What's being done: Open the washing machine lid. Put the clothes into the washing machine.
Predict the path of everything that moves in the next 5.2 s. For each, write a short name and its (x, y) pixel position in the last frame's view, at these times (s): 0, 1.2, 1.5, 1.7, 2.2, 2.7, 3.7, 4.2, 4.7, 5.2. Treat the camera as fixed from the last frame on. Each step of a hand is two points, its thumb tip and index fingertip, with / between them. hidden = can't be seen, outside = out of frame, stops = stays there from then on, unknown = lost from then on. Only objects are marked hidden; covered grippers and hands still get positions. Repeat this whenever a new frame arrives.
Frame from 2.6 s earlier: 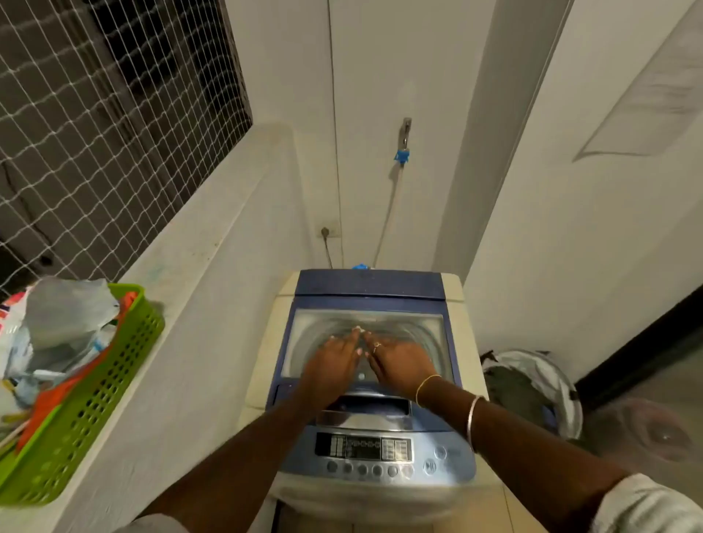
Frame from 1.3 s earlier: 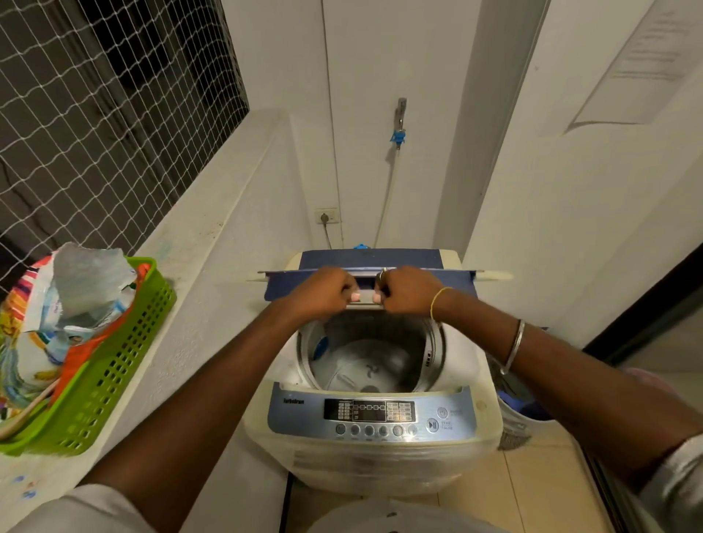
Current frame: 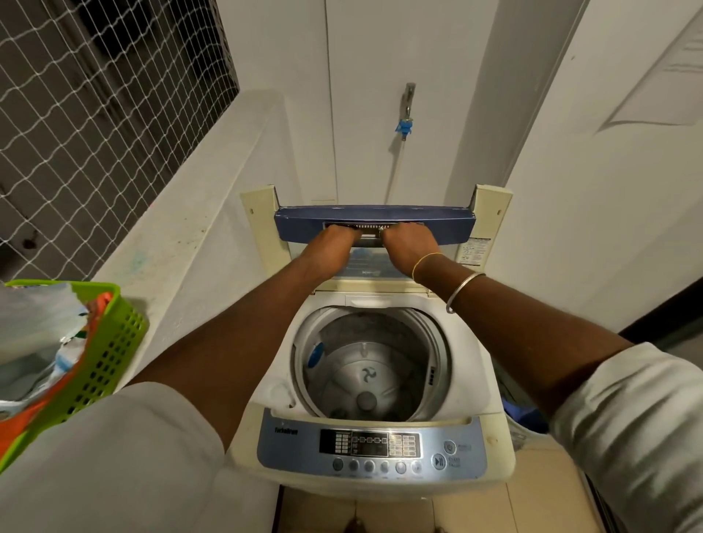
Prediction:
dark grey-green garment: (516, 371) (516, 371) (516, 371) (516, 371) (516, 371) (516, 371) (496, 375) (441, 339) (365, 290) (351, 386)
left hand: (350, 244)/(352, 237) (365, 334)/(355, 308) (411, 344)/(395, 316) (471, 351)/(454, 320) (579, 339)/(563, 313) (567, 337)/(560, 336) (517, 384)/(495, 369) unknown
right hand: (394, 246)/(391, 239) (386, 338)/(395, 305) (430, 349)/(435, 315) (487, 357)/(488, 322) (580, 348)/(578, 319) (579, 347)/(572, 331) (521, 365)/(516, 359) unknown

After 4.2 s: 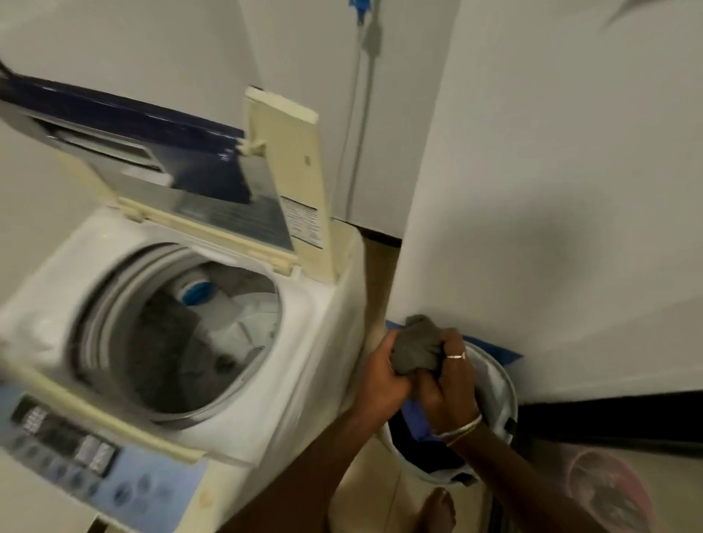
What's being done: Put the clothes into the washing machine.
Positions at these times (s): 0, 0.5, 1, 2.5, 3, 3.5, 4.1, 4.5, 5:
dark grey-green garment: (346, 324) (224, 236) (228, 339) (228, 339) (228, 339) (228, 339) hidden hidden hidden
blue and light grey garment: (415, 418) (415, 418) (415, 418) (426, 397) (316, 327) (166, 232) (224, 336) stops

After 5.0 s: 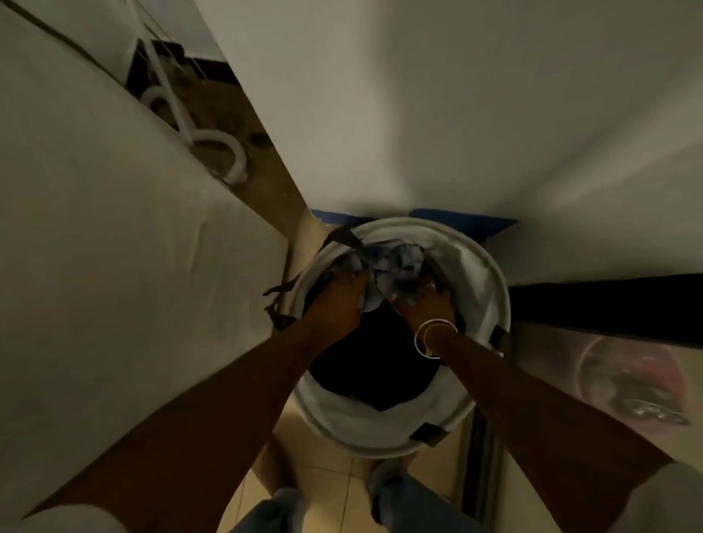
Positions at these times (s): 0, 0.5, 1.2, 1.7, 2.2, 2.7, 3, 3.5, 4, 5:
blue plaid shirt: (390, 269) (395, 278) hidden hidden outside outside outside outside outside outside
left hand: (361, 300)/(366, 269) (365, 276)/(368, 271) unknown
right hand: (386, 293)/(417, 282) (405, 303)/(411, 284) unknown

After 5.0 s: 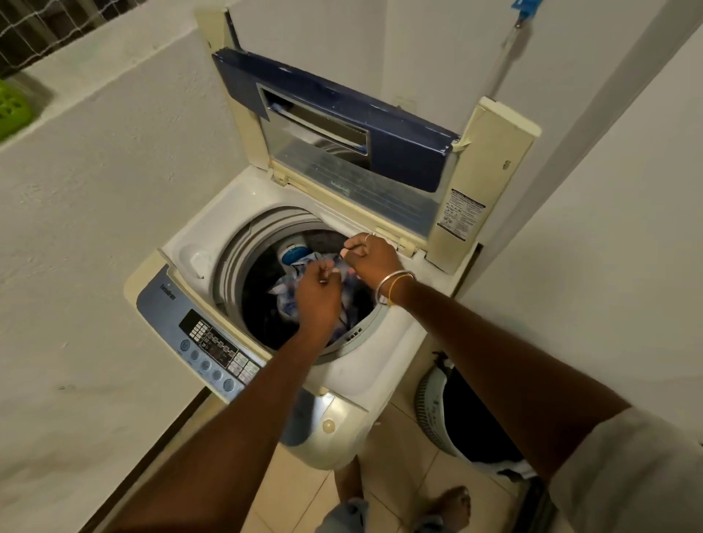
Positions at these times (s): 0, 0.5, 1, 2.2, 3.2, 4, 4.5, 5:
black garment: (478, 423) (478, 423) (477, 394) (522, 339) (322, 308) (308, 309) stops
black and white patterned garment: (500, 373) (500, 373) (500, 373) (500, 373) (500, 373) (500, 373) (471, 381) (488, 383)
left hand: (331, 273)/(335, 269) (508, 331)/(509, 333) (473, 414)/(473, 389) (514, 327)/(506, 320) (309, 287)/(310, 273) (514, 357)/(513, 360) (465, 404)/(457, 363) (484, 380)/(476, 363)
right hand: (343, 254)/(345, 250) (517, 329)/(511, 346) (478, 417)/(500, 402) (551, 343)/(538, 336) (335, 285)/(348, 261) (521, 367)/(519, 369) (472, 388)/(486, 363) (498, 382)/(507, 376)

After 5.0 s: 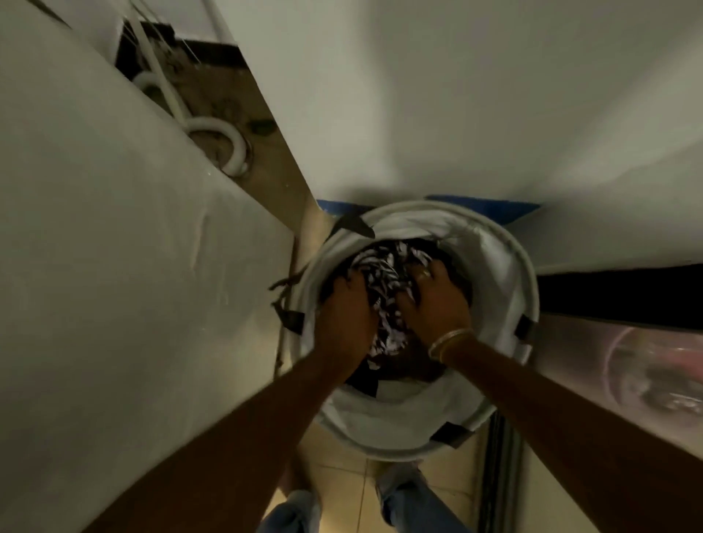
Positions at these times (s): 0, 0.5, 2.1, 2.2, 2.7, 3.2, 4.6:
black and white patterned garment: (388, 291) (255, 393) hidden hidden hidden hidden hidden
olive brown garment with white lining: (415, 363) (415, 363) (415, 363) (415, 363) (406, 297) (407, 293) outside

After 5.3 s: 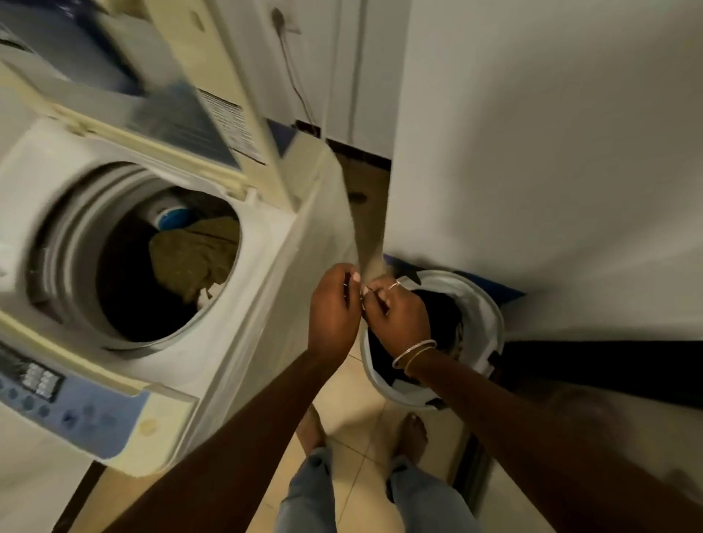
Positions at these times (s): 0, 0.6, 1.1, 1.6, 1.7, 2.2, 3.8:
black trousers: (434, 324) (405, 325) (408, 337) (359, 306) (301, 271) (68, 190) (184, 265)
left hand: (359, 276)/(363, 280) (397, 351)/(390, 314) (416, 357)/(392, 309) (308, 307)/(297, 295) (220, 285)/(232, 278) outside (120, 262)/(116, 250)
right hand: (370, 290)/(371, 298) (396, 344)/(413, 301) (408, 328)/(407, 323) (291, 303)/(265, 286) (189, 290)/(149, 267) outside (152, 258)/(168, 237)

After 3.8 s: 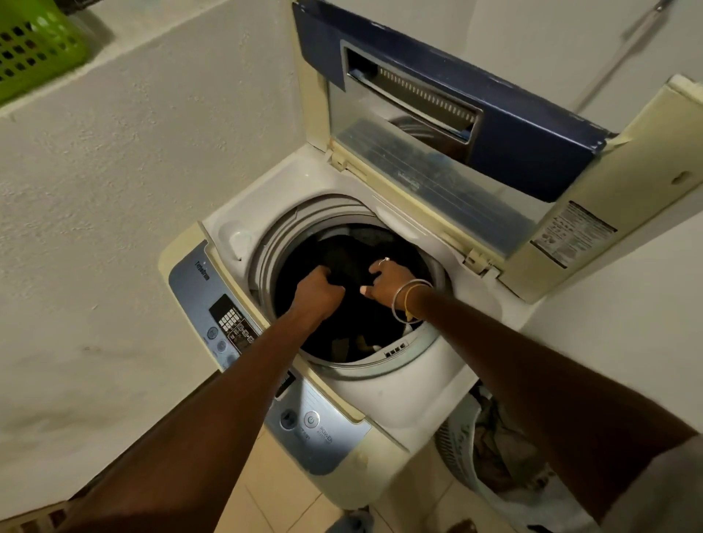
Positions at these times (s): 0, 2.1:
beige garment: (507, 451) (566, 428)
left hand: (342, 286)/(334, 272) (578, 493)/(536, 408)
right hand: (362, 290)/(372, 274) (560, 431)/(564, 425)

